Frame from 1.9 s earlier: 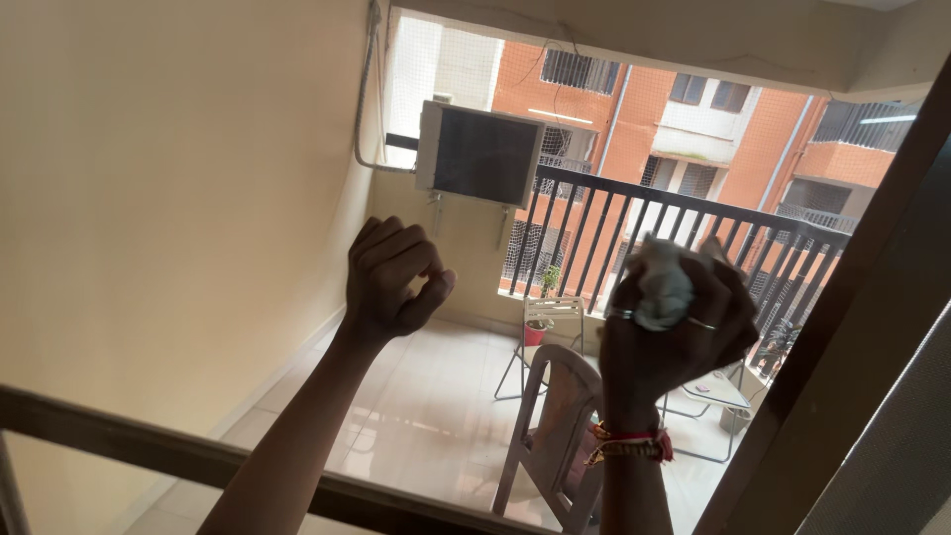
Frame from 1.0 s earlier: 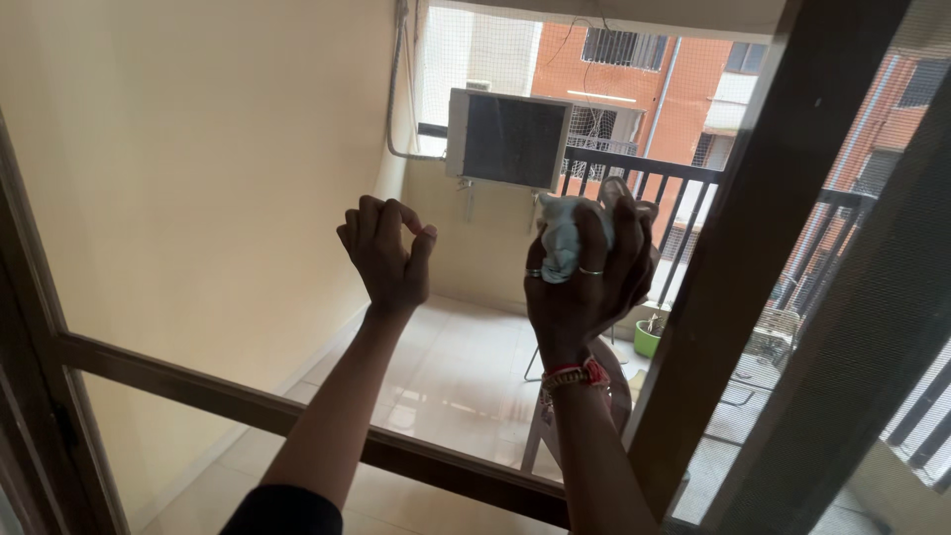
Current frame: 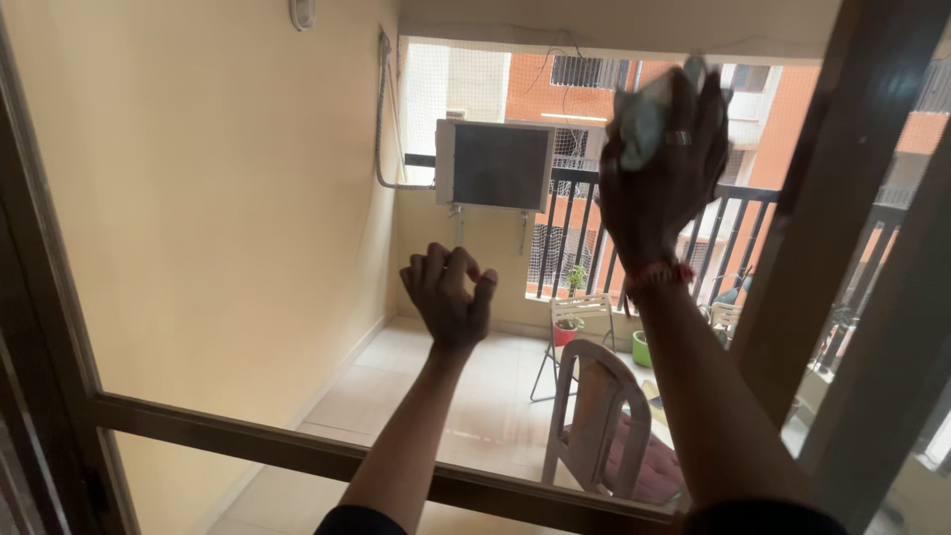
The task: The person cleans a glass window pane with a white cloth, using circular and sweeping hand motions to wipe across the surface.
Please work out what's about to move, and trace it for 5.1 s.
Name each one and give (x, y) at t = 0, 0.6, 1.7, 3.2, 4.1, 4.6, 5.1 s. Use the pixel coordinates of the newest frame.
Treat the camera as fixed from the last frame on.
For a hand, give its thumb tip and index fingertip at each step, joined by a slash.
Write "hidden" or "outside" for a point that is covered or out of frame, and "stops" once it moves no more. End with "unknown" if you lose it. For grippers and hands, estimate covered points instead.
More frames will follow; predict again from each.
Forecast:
white cleaning cloth: (654, 113) (607, 80) (492, 165) (693, 106) (568, 97) (664, 77) (610, 118)
left hand: (492, 267)/(472, 280) (468, 214)/(444, 206) (438, 151)/(412, 162) (434, 150)/(412, 170) stops
right hand: (618, 116)/(668, 74) (572, 104)/(632, 40) (480, 202)/(474, 155) (662, 122)/(695, 86) (541, 121)/(570, 83) (638, 80)/(670, 45) (584, 118)/(580, 104)

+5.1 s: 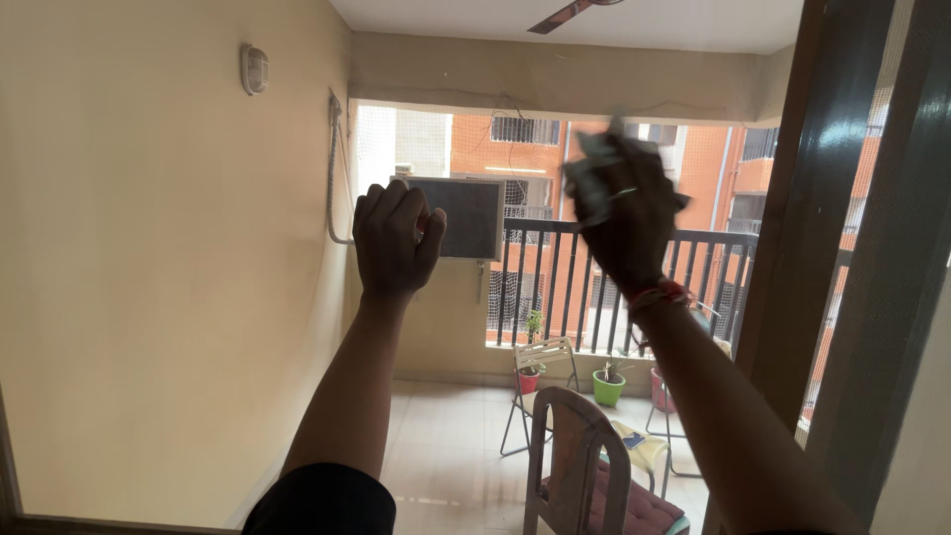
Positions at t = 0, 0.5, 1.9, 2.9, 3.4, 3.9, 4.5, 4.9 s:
white cleaning cloth: (602, 171) (535, 147) (515, 170) (554, 160) (577, 153) (574, 154) (576, 154) (577, 165)
right hand: (577, 171)/(574, 159) (512, 152)/(526, 126) (497, 175)/(504, 158) (535, 156)/(558, 135) (556, 156)/(575, 139) (550, 161)/(574, 141) (563, 162)/(576, 149) (559, 182)/(568, 162)

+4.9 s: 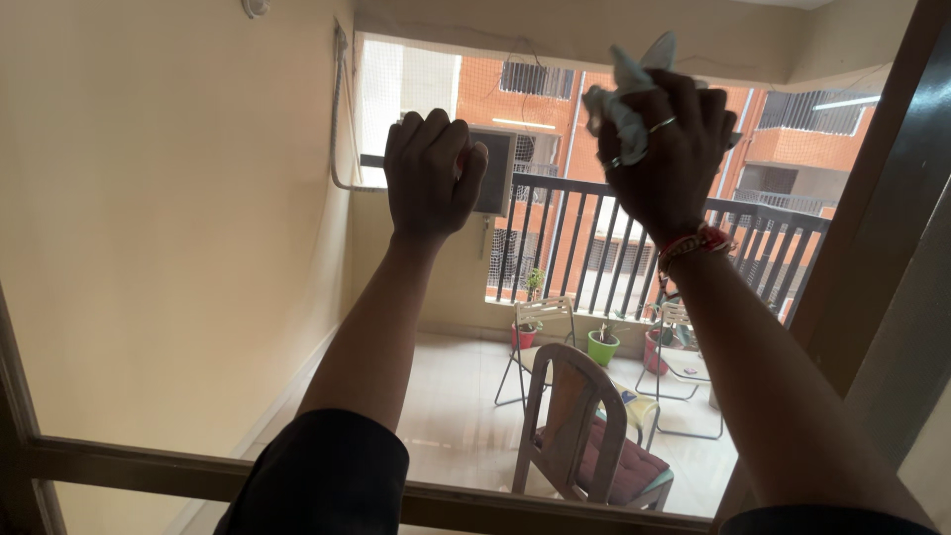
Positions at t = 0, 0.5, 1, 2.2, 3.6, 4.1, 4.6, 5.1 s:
white cleaning cloth: (630, 104) (610, 117) (609, 130) (643, 151) (629, 138) (600, 178) (540, 201) (542, 90)
left hand: (477, 141)/(456, 165) (477, 142)/(456, 166) (481, 145)/(457, 167) (457, 148)/(435, 170) (481, 167)/(460, 188) (479, 170)/(459, 191) (501, 189)/(456, 193) (466, 161)/(457, 175)
right hand: (607, 123)/(621, 100) (589, 137)/(606, 113) (590, 145)/(612, 115) (602, 183)/(634, 144) (584, 174)/(612, 121) (542, 210)/(567, 160) (527, 257)/(526, 200) (519, 107)/(541, 50)

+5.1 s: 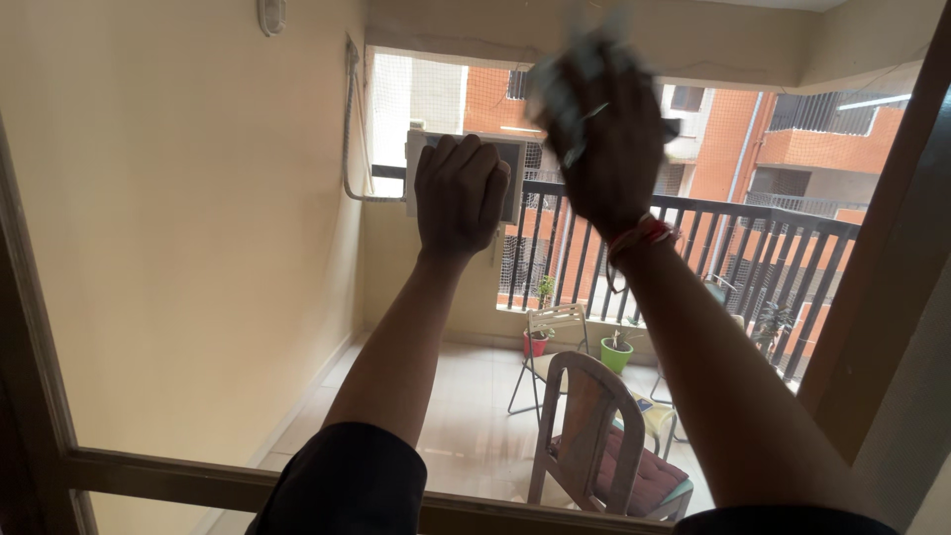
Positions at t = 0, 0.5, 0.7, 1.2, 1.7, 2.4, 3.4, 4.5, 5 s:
white cleaning cloth: (576, 92) (588, 100) (571, 125) (580, 55) (535, 11) (487, 99) (492, 88) (364, 34) (450, 15)
left hand: (500, 163)/(490, 177) (499, 146)/(484, 147) (483, 134)/(474, 95) (470, 137)/(466, 86) (468, 128)/(446, 129) (445, 140)/(437, 150) (444, 125)/(438, 146) (332, 82)/(324, 75) (370, 99)/(351, 96)
right hand: (553, 109)/(576, 52) (580, 112)/(600, 66) (554, 150)/(571, 97) (571, 56)/(613, 5) (518, 41)/outside (471, 130)/(475, 89) (474, 106)/(485, 64) (356, 53)/(352, 8) (429, 26)/outside

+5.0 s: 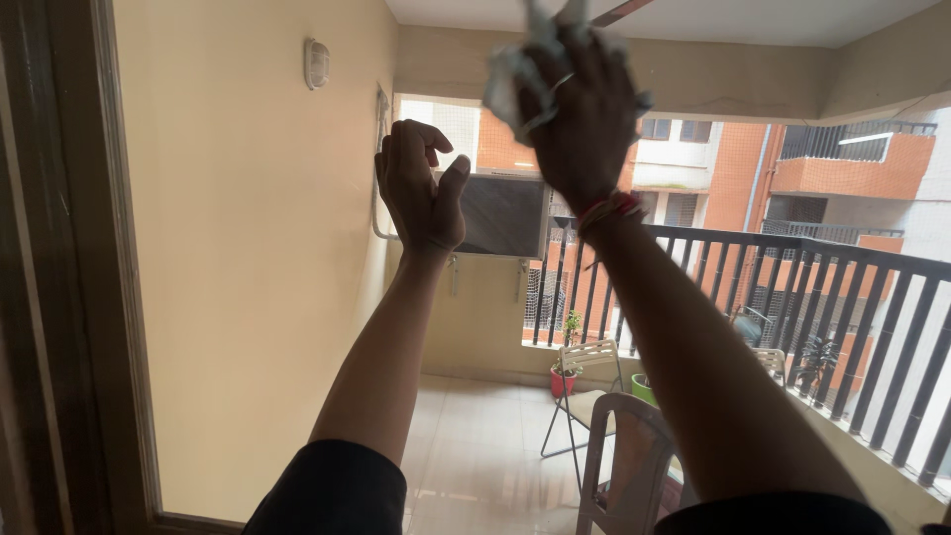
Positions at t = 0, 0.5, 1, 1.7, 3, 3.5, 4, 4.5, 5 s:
white cleaning cloth: (538, 77) (590, 83) (504, 155) (528, 137) (520, 147) (488, 107) (387, 78) (527, 116) (499, 84)
left hand: (468, 157)/(446, 154) (469, 149)/(448, 159) (447, 145)/(437, 144) (529, 185)/(513, 113) (521, 208)/(537, 157) (554, 132)/(515, 77) (429, 111)/(400, 53) (558, 166)/(556, 109) (552, 126)/(526, 60)
right hand: (517, 88)/(522, 54) (574, 94)/(588, 48) (502, 185)/(492, 146) (521, 187)/(539, 134) (604, 136)/(609, 141) (579, 141)/(583, 154) (573, 145)/(586, 162) (572, 162)/(611, 130) (548, 169)/(590, 150)

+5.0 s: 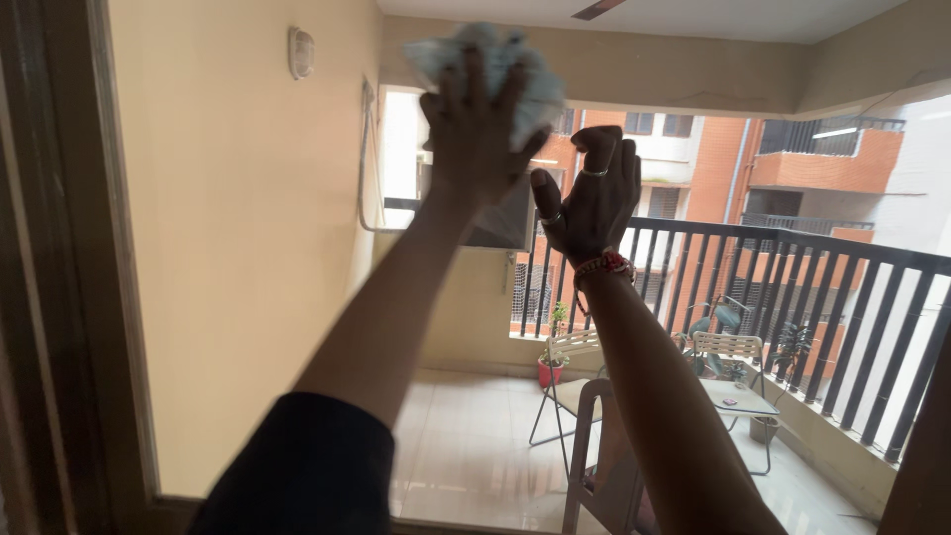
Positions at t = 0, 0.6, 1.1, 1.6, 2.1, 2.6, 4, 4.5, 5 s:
white cleaning cloth: (487, 82) (444, 54) (496, 121) (467, 125) (463, 124) (464, 124) (421, 117) (503, 111) (426, 93)
left hand: (539, 124)/(514, 59) (496, 94)/(477, 29) (538, 169)/(525, 119) (513, 168)/(492, 124) (507, 167)/(488, 127) (511, 167)/(491, 120) (471, 155)/(436, 113) (553, 151)/(529, 108) (485, 119)/(452, 78)
right hand: (534, 165)/(575, 147) (541, 165)/(568, 158) (544, 165)/(582, 150) (521, 166)/(549, 161) (511, 170)/(538, 133) (510, 167)/(542, 139) (551, 161)/(584, 145) (564, 166)/(594, 152) (564, 177)/(597, 169)

